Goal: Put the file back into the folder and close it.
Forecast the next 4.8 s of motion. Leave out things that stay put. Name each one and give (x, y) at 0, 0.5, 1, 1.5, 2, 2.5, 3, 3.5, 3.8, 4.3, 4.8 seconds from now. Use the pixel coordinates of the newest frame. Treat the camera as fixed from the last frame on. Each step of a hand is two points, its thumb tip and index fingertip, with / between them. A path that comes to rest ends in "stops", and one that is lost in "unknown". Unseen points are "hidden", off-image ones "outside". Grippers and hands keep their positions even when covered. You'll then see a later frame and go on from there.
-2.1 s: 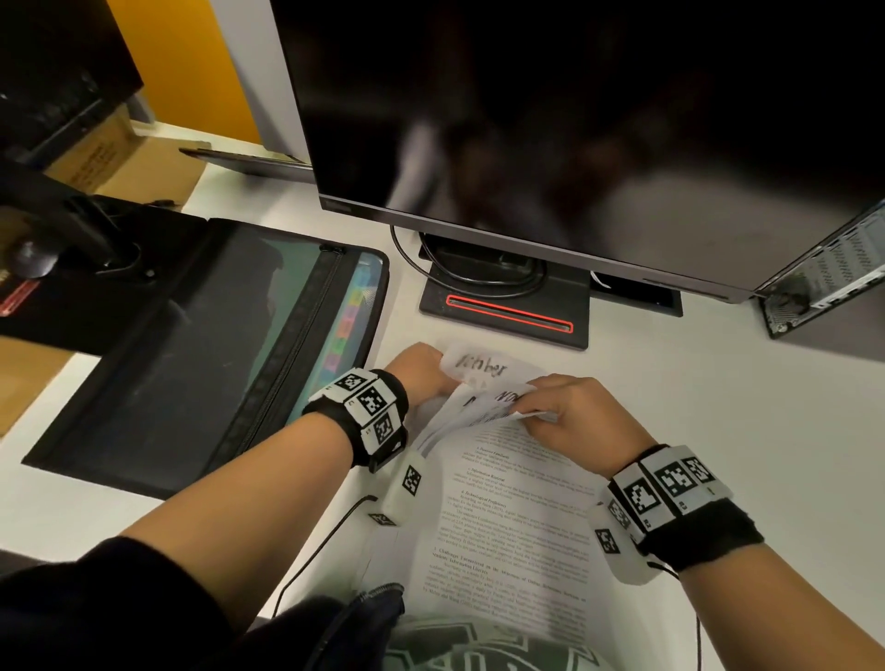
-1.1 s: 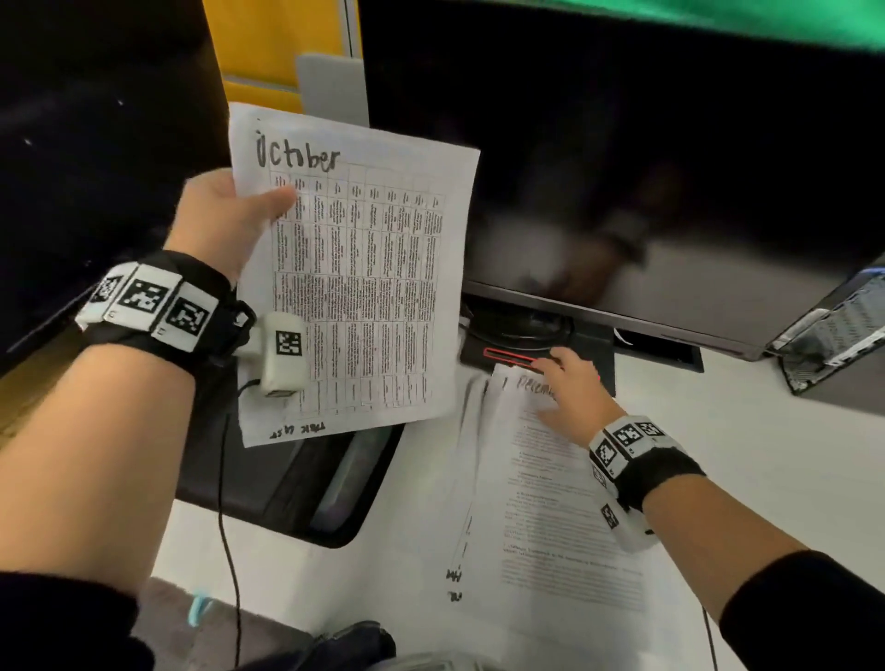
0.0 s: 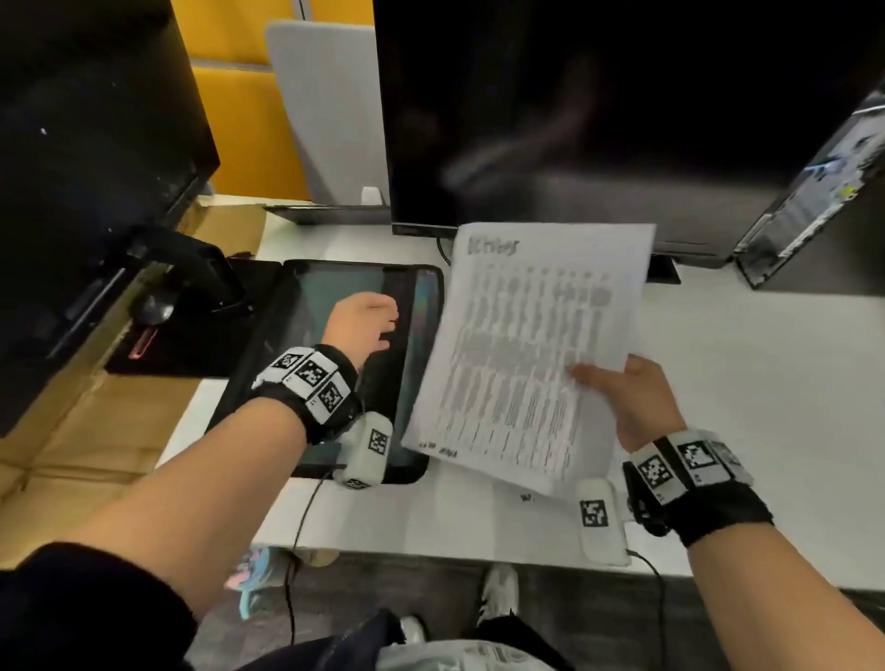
black expanding file folder: (325, 346) (334, 328) (318, 394) (323, 395) (328, 388) (328, 389) (327, 396) (329, 396) (327, 388) (325, 379) (314, 395)
papers labeled October: (528, 353) (594, 341) (593, 348) (607, 349) (625, 356) (600, 360) (605, 354) (595, 358) (580, 352) (510, 345) (443, 375)
left hand: (389, 312)/(402, 307) (448, 390)/(416, 391) (384, 389)/(423, 388) (391, 406)/(406, 404) (374, 415)/(414, 427) (366, 387)/(380, 397) (374, 421)/(407, 445) (364, 388)/(402, 419) (346, 368)/(377, 407) (365, 355)/(348, 377) (378, 361)/(349, 373)
right hand: (567, 367)/(571, 352) (630, 357)/(638, 342) (629, 362)/(637, 342) (640, 365)/(650, 342) (655, 373)/(664, 350) (629, 374)/(638, 353) (633, 366)/(644, 347) (624, 370)/(632, 349) (613, 363)/(620, 341) (549, 353)/(557, 342) (485, 385)/(492, 380)

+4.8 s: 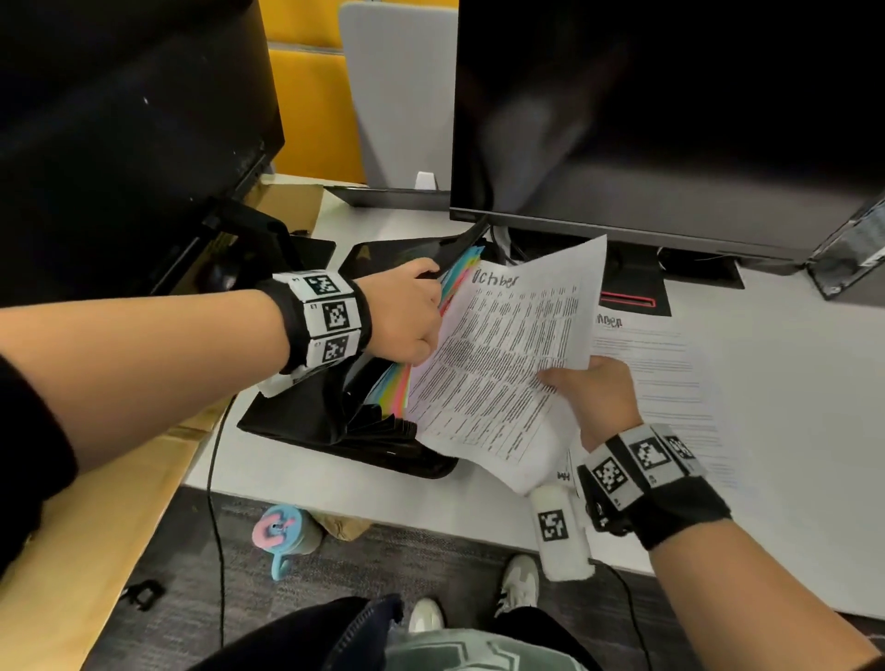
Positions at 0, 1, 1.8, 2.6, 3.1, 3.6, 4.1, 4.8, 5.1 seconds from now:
black expanding file folder: (366, 371) (374, 364) (399, 362) (441, 312) stops
papers labeled October: (501, 360) (445, 351) (430, 383) hidden hidden hidden hidden hidden hidden
papers labeled November: hidden hidden hidden (555, 408) (568, 365) (599, 355) (575, 369) (574, 359) (546, 333)
papers labeled December: (664, 394) (664, 394) (664, 394) (664, 394) (665, 419) (687, 440) (673, 436) (656, 430) (679, 419)
left hand: (435, 341)/(403, 352) (438, 331)/(416, 346) (446, 340)/(427, 351) (542, 365)/(521, 377) (559, 349)/(561, 350) (594, 362)/(585, 344) (574, 340)/(578, 334) (564, 342)/(551, 329) (489, 265)/(487, 277)
right hand: (538, 375)/(546, 370) (442, 320)/(449, 328) (473, 347)/(466, 343) (644, 362)/(639, 319) (648, 369)/(641, 334) (676, 386)/(671, 378) (667, 368)/(652, 345) (659, 346)/(653, 348) (646, 327)/(640, 332)

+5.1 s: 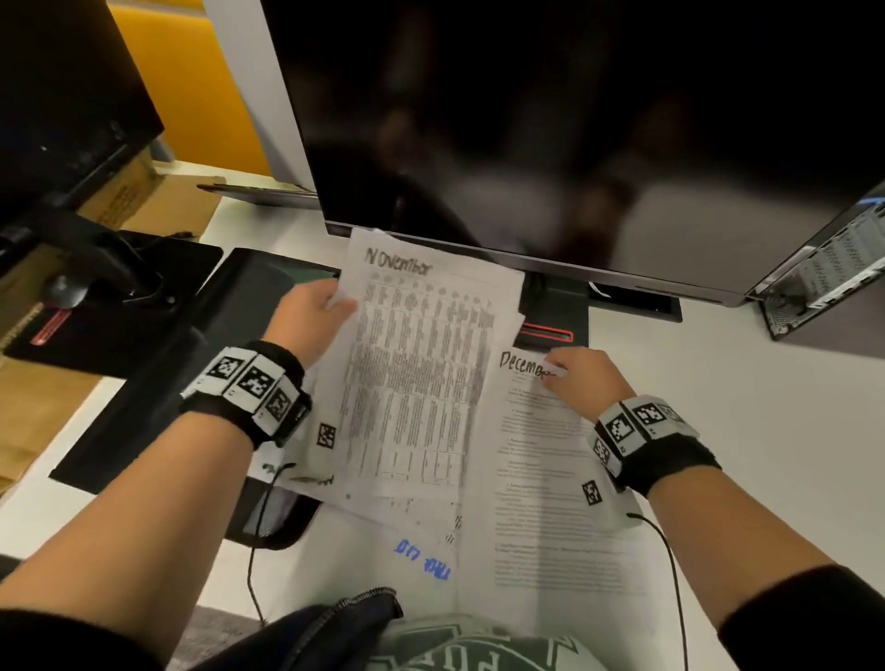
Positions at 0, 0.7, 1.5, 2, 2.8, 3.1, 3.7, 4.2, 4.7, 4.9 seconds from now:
black expanding file folder: (221, 339) (221, 339) (221, 339) (221, 339) (153, 446) (179, 425) (191, 420) (191, 419) (180, 421) (188, 424)
papers labeled November: (415, 380) (313, 390) (338, 457) (353, 445) (524, 416) (522, 417) (519, 424) (518, 424) (523, 419) (536, 429)
papers labeled December: (560, 491) (510, 505) (396, 544) stops
left hand: (352, 297)/(353, 310) (218, 324)/(232, 330) (262, 375)/(278, 368) (276, 353)/(280, 370) (335, 405)/(314, 399) (275, 396)/(338, 402) (273, 423)/(332, 440) (262, 413)/(299, 426) (283, 422)/(344, 436) (282, 418)/(326, 431)
right hand: (546, 371)/(542, 375) (486, 402)/(500, 361) (434, 397)/(421, 413) (373, 475)/(408, 443) (551, 455)/(577, 453) (543, 458)/(565, 445) (538, 467)/(556, 450) (539, 464)/(558, 444) (542, 464)/(560, 440) (558, 471)/(578, 449)

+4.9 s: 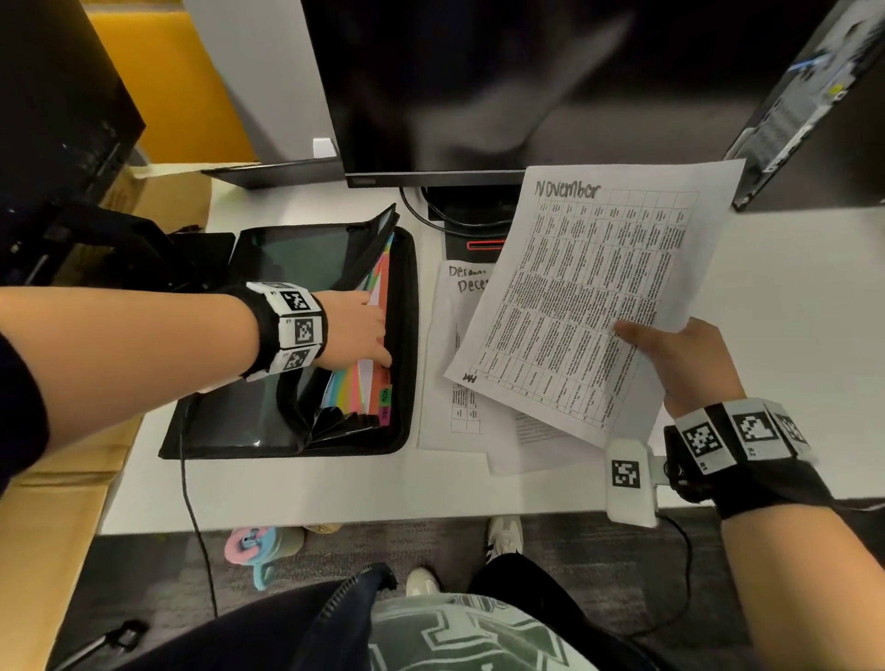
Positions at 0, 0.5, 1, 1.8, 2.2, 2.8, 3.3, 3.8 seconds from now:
black expanding file folder: (297, 357) (293, 359) (290, 354) (312, 331) (312, 337) (295, 351) (294, 355) (282, 353)
papers labeled November: (589, 297) (575, 297) (573, 303) (559, 302) (571, 305) (580, 296) (573, 293) (558, 283)
left hand: (359, 352)/(396, 360) (358, 356)/(400, 362) (359, 349)/(379, 363) (393, 390)/(389, 375) (383, 376)/(387, 375) (369, 362)/(401, 352) (350, 356)/(377, 352) (302, 362)/(334, 335)
right hand: (619, 319)/(628, 301) (600, 321)/(608, 303) (596, 324)/(605, 308) (586, 323)/(595, 309) (599, 326)/(607, 310) (604, 323)/(612, 307) (598, 318)/(606, 302) (581, 307)/(591, 304)

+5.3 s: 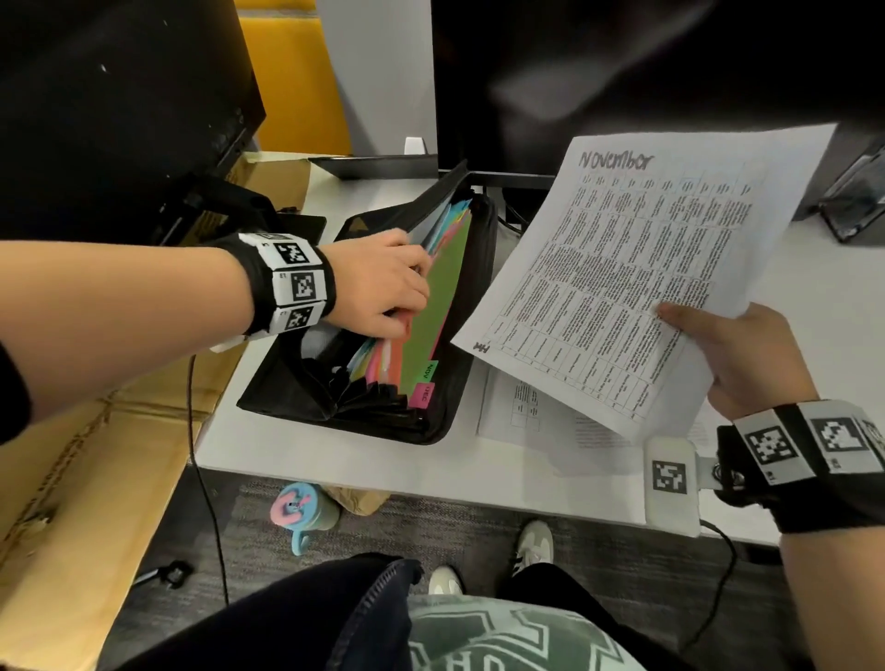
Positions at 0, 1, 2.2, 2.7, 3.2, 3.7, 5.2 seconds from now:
papers labeled November: (636, 277) (486, 317) (413, 344) (411, 346) (411, 346) hidden hidden
papers labeled December: (560, 422) (560, 422) (560, 422) (560, 422) (560, 422) (560, 422) (555, 351)
left hand: (410, 323)/(389, 317) (448, 299)/(400, 319) (432, 282)/(405, 301) (417, 314)/(440, 321) (384, 318)/(426, 347) (403, 330)/(449, 349) (404, 292)/(407, 322)
right hand: (659, 302)/(672, 288) (506, 333)/(510, 322) (422, 311)/(418, 321) (455, 373)/(455, 336) (462, 372)/(455, 329) (467, 376)/(427, 356) (563, 378)/(621, 361)

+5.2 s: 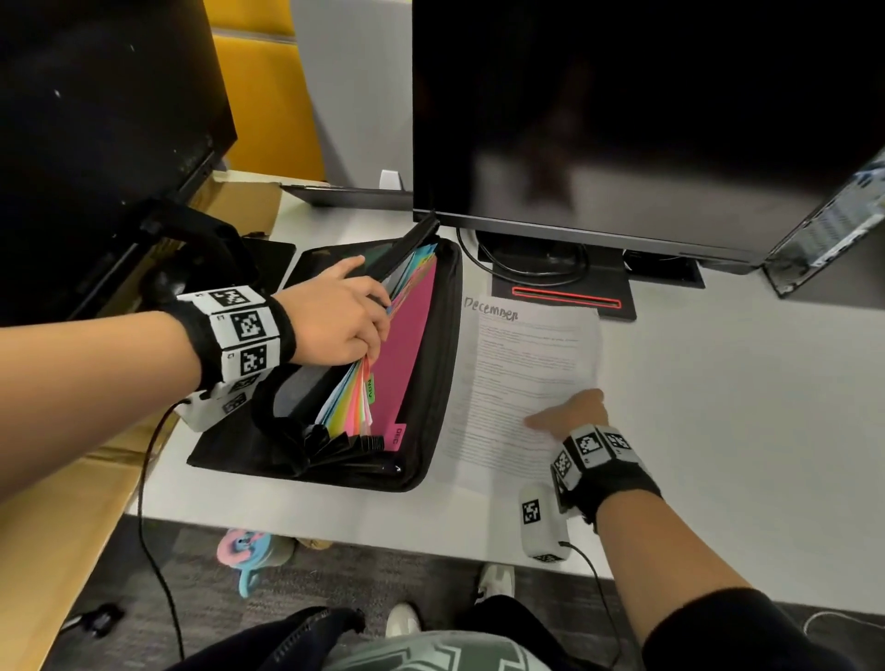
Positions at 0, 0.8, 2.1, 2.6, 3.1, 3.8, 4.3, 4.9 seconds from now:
black expanding file folder: (332, 371) (329, 365) (318, 377) (328, 378) (331, 377) (362, 362) (394, 387) (422, 421)
papers labeled December: (523, 394) (623, 303) (465, 356) (414, 354) hidden hidden hidden hidden
left hand: (373, 338)/(375, 365) (366, 331)/(371, 354) (401, 338)/(372, 346) (401, 337)/(380, 341) (383, 326)/(381, 319) (389, 300)/(406, 271) (426, 420)/(402, 360) (433, 452)/(443, 383)
right hand: (529, 422)/(584, 405) (663, 342)/(669, 333) (497, 364)/(501, 354) (418, 361)/(420, 341) (366, 386)/(362, 369) (449, 384)/(424, 372) (513, 458)/(515, 450) (539, 329)/(512, 330)

